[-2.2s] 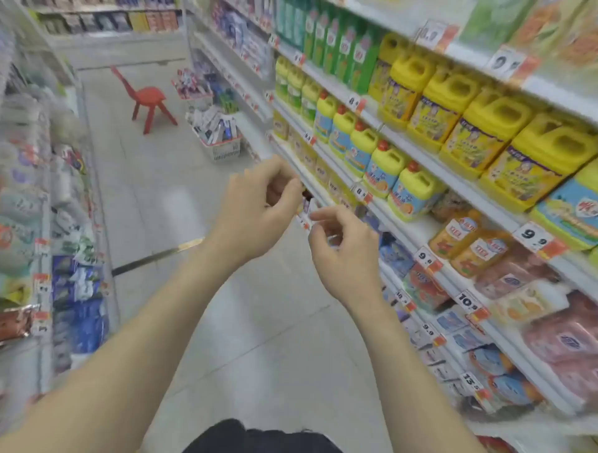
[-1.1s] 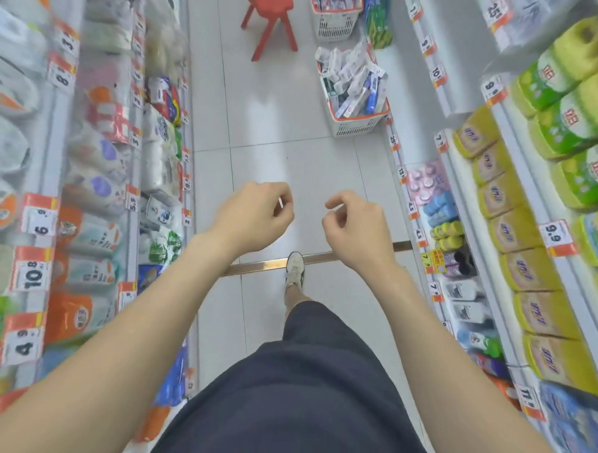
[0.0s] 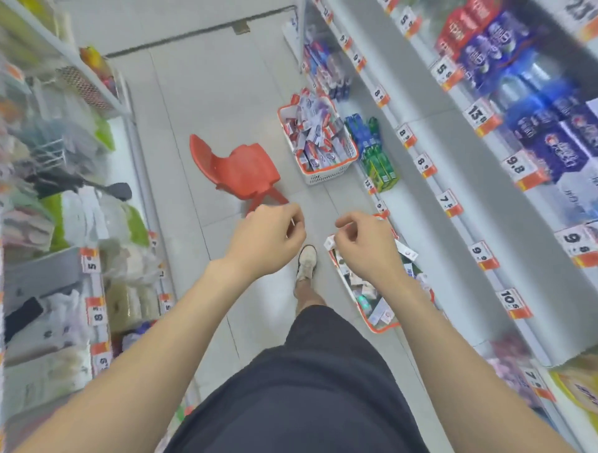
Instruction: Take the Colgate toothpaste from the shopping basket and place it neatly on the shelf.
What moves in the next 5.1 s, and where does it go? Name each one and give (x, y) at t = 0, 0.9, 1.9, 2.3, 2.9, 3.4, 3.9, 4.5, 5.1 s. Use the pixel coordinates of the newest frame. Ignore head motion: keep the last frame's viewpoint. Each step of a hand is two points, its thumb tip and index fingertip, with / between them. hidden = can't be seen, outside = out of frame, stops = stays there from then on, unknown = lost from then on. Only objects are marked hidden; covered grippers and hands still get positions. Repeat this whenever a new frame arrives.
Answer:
white shopping basket with orange rim: (318, 138) (318, 138) (318, 138) (318, 138) (318, 138) (318, 138) (321, 151) (316, 148) (302, 125)
purple Colgate 360 toothpaste box: hidden hidden hidden hidden hidden hidden (286, 69) (286, 69) (276, 46)
left hand: (296, 226)/(296, 233) outside outside (324, 59)/(326, 65) (312, 107)/(317, 101) (309, 101)/(313, 95) (304, 107)/(311, 104) (298, 107)/(306, 103) (290, 89)/(295, 84)
right hand: (343, 233)/(336, 228) (358, 15)/(354, 18) (352, 6)/(353, 10) (335, 74)/(338, 77) (319, 105)/(323, 106) (316, 98)/(321, 96) (340, 142)/(344, 158) (332, 127)/(338, 149) (317, 103)/(323, 108)

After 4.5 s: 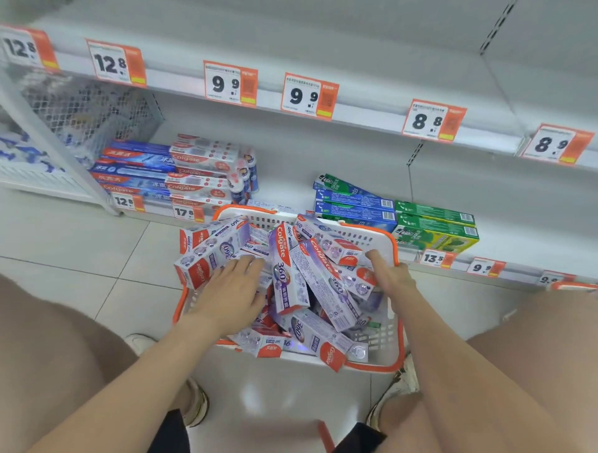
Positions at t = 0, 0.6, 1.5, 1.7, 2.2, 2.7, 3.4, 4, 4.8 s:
white shopping basket with orange rim: (294, 290) (225, 283) (231, 280) stops
purple Colgate 360 toothpaste box: (325, 285) (325, 285) (155, 225) (109, 198) (148, 120) (121, 14) outside outside outside
purple Colgate 360 toothpaste box: (288, 268) (132, 237) (129, 226) (124, 225) (103, 139) outside outside outside outside
left hand: (263, 288)/(262, 260) (199, 272)/(192, 249) (199, 262)/(186, 224) (203, 264)/(181, 232) (200, 214)/(183, 211) (130, 100)/(109, 51) (83, 63)/(57, 34) (69, 48)/(40, 22) (74, 55)/(21, 27)
right hand: (368, 249)/(391, 267) (284, 237)/(298, 235) (193, 230)/(218, 208) (175, 202)/(212, 178) (189, 122)/(202, 104) (195, 12)/(194, 1) (194, 4)/outside outside (167, 33)/(175, 10)

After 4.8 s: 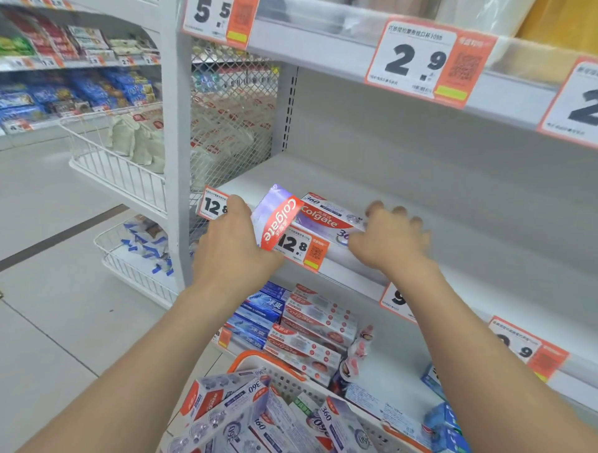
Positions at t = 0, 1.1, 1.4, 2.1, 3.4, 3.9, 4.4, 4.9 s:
purple Colgate 360 toothpaste box: (335, 220) (330, 200) (295, 195) (258, 179) (264, 181) stops
purple Colgate 360 toothpaste box: (272, 219) (310, 221) (285, 210) (250, 196) stops
purple Colgate 360 toothpaste box: hidden hidden hidden hidden outside (399, 428) (430, 442) (446, 425)
left hand: (281, 252)/(250, 225) (308, 265)/(314, 212) (287, 255)/(274, 203) (271, 296)/(259, 272) outside/(321, 418) outside outside (339, 405)/(340, 415)
right hand: (360, 235)/(369, 212) (353, 223)/(349, 196) (292, 226)/(297, 193) (264, 206)/(270, 182) outside/(363, 429) (396, 417)/(415, 400) (431, 389)/(443, 392) (451, 375)/(466, 380)

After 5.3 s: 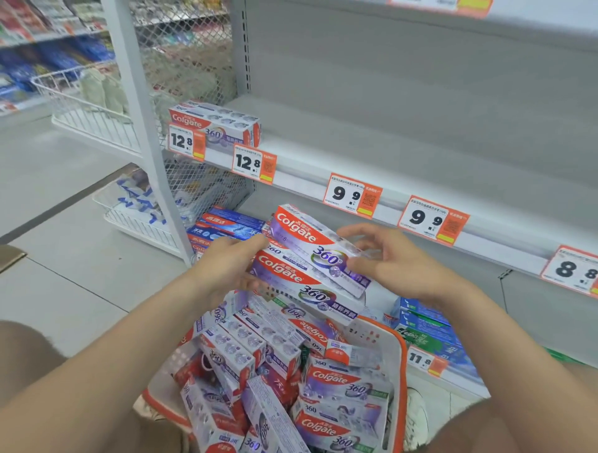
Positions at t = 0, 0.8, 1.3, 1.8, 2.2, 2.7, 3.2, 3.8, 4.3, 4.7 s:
purple Colgate 360 toothpaste box: (320, 248) (301, 252) (311, 137) (255, 67) (229, 98) (236, 101) stops
purple Colgate 360 toothpaste box: (306, 285) (280, 273) (283, 144) (240, 80) (216, 102) (229, 107) stops
left hand: (269, 244)/(271, 258) (261, 234)/(265, 246) (240, 137)/(244, 159) (231, 128)/(224, 112) (229, 130)/(223, 112) (243, 132)/(228, 113) (244, 133)/(231, 115) (246, 130)/(243, 113) (243, 131)/(243, 114) (252, 128)/(244, 123)
right hand: (348, 260)/(337, 237) (296, 304)/(308, 274) (295, 176)/(327, 138) (245, 95)/(266, 68) (219, 98)/(240, 101) (253, 105)/(260, 105) (265, 119)/(251, 111) (264, 123)/(254, 108) (267, 127)/(256, 112) (266, 123)/(259, 110)

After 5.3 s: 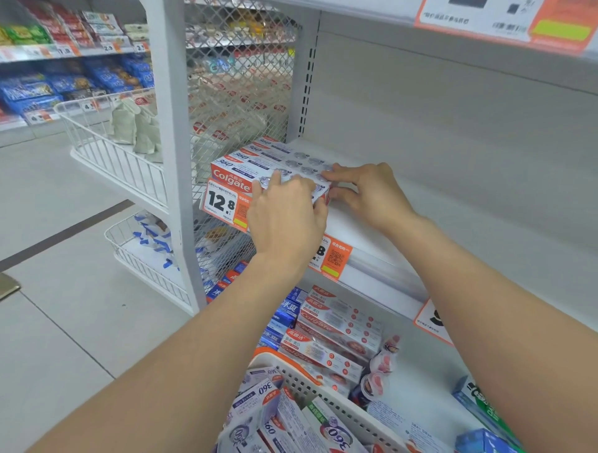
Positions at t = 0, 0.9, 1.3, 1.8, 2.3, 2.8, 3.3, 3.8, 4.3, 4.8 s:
purple Colgate 360 toothpaste box: (250, 411) (249, 402) (249, 398) (297, 432) (362, 403) (352, 355) (360, 366) (322, 372) (309, 354) (347, 367)
purple Colgate 360 toothpaste box: hidden outside (310, 452) (348, 416) outside (445, 415) (329, 407) (335, 388) (321, 411) (451, 396)
left hand: (318, 193)/(309, 186) (279, 424)/(275, 395) (242, 439)/(243, 380) (329, 446)/outside outside/(369, 452) outside/(341, 354) (317, 434)/(350, 351) (279, 439)/(285, 409) (299, 422)/(291, 354) outside/(339, 367)
right hand: (334, 193)/(327, 175) outside outside (357, 425)/outside (421, 428)/(408, 408) (496, 356)/(481, 373) outside/(411, 448) outside/(290, 422) outside/(322, 408) outside/(448, 418)

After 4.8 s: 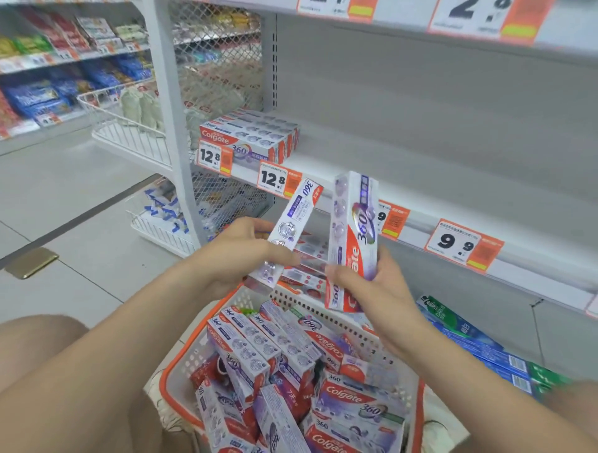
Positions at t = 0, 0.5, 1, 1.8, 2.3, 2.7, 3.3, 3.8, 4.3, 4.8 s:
purple Colgate 360 toothpaste box: (289, 231) (310, 237) (295, 237) (296, 225) (307, 103) (270, 86) (268, 100) (268, 100) (268, 100) hidden
purple Colgate 360 toothpaste box: (353, 243) (345, 248) (357, 234) (313, 219) (291, 116) (259, 103) (258, 115) stops
left hand: (306, 265)/(285, 232) (310, 257)/(310, 229) (289, 249)/(289, 224) (313, 214)/(308, 205) (278, 172)/(265, 153) (266, 167)/(259, 144) (263, 170)/(259, 167) (285, 360)/(287, 348) (254, 368)/(284, 362) (272, 425)/(295, 408)
right hand: (326, 266)/(344, 246) (337, 249)/(359, 232) (374, 212)/(365, 223) (308, 232)/(318, 203) (294, 139)/(317, 102) (256, 107)/(281, 86) (278, 145)/(278, 142) (345, 349)/(346, 345) (353, 423)/(325, 364) (347, 394)/(323, 358)

